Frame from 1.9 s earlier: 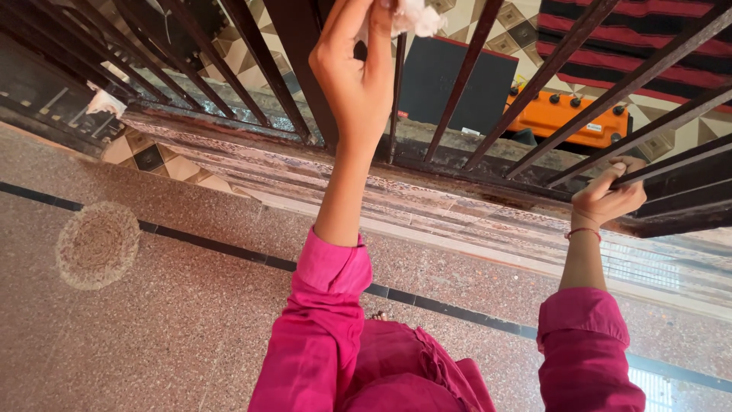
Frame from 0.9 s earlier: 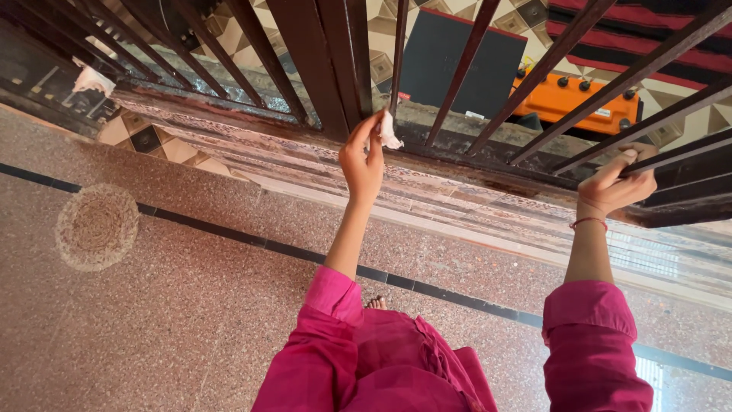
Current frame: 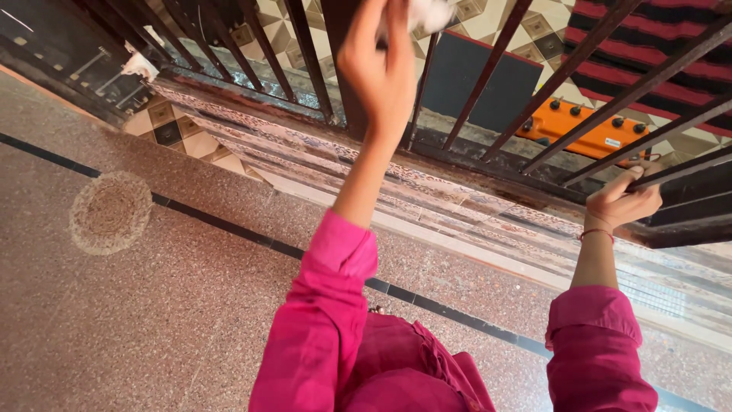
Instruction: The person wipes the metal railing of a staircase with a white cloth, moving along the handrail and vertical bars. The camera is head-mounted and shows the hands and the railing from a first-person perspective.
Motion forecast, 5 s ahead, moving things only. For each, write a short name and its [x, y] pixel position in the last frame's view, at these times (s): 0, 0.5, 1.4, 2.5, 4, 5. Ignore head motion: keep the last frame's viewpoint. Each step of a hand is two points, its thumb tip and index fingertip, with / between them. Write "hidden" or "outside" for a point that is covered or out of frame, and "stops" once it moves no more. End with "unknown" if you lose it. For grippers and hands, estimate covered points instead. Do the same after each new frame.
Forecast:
white cloth: [428, 14] [418, 90] [410, 162] [437, 32] [520, 39] [453, 154]

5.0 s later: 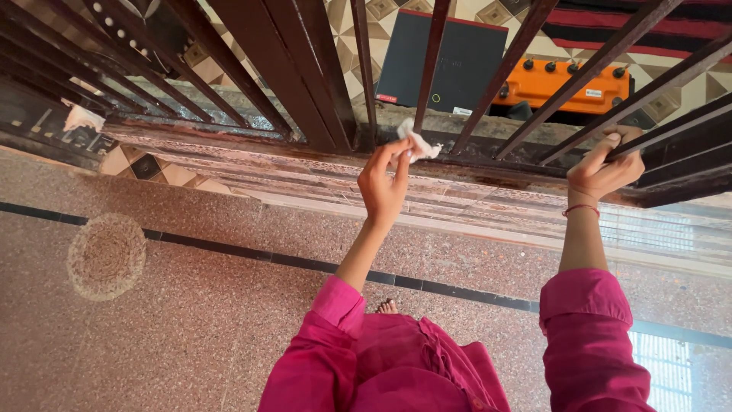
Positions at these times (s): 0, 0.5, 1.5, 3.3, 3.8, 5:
white cloth: [417, 142] [433, 48] [435, 58] hidden hidden [425, 116]
left hand: [407, 151]/[406, 144] [420, 81]/[407, 61] [445, 82]/[445, 66] unknown

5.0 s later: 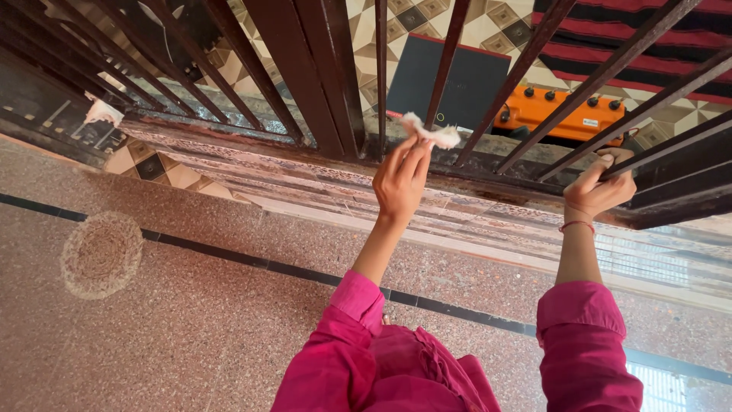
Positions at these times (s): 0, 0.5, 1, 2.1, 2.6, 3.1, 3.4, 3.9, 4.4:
white cloth: [430, 133] [426, 146] hidden [463, 49] [477, 99] [532, 62] [573, 34] [563, 46] outside
left hand: [428, 150]/[423, 144] [424, 159]/[419, 153] outside [461, 85]/[457, 71] [463, 109]/[471, 81] unknown
right hand: [609, 156]/[600, 157] [608, 158]/[600, 160] [610, 157]/[602, 160] [609, 158]/[600, 159] [611, 158]/[595, 153] [604, 154]/[597, 153] [603, 161]/[633, 148] [559, 86]/[617, 60] outside

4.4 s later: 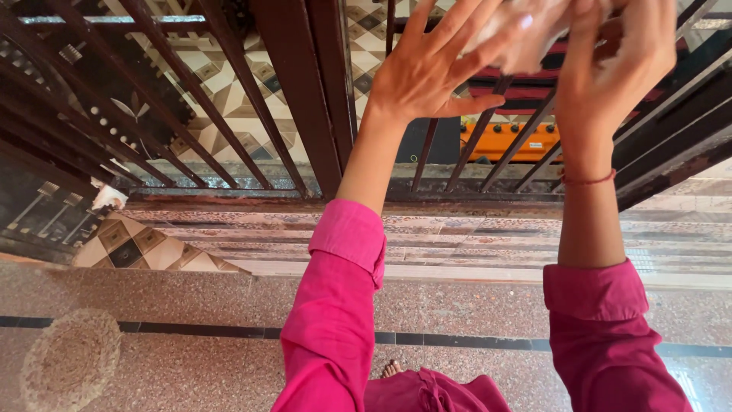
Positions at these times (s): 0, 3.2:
left hand: [495, 98]/[513, 27] [465, 19]/outside
right hand: [590, 9]/[594, 22] outside/[566, 6]

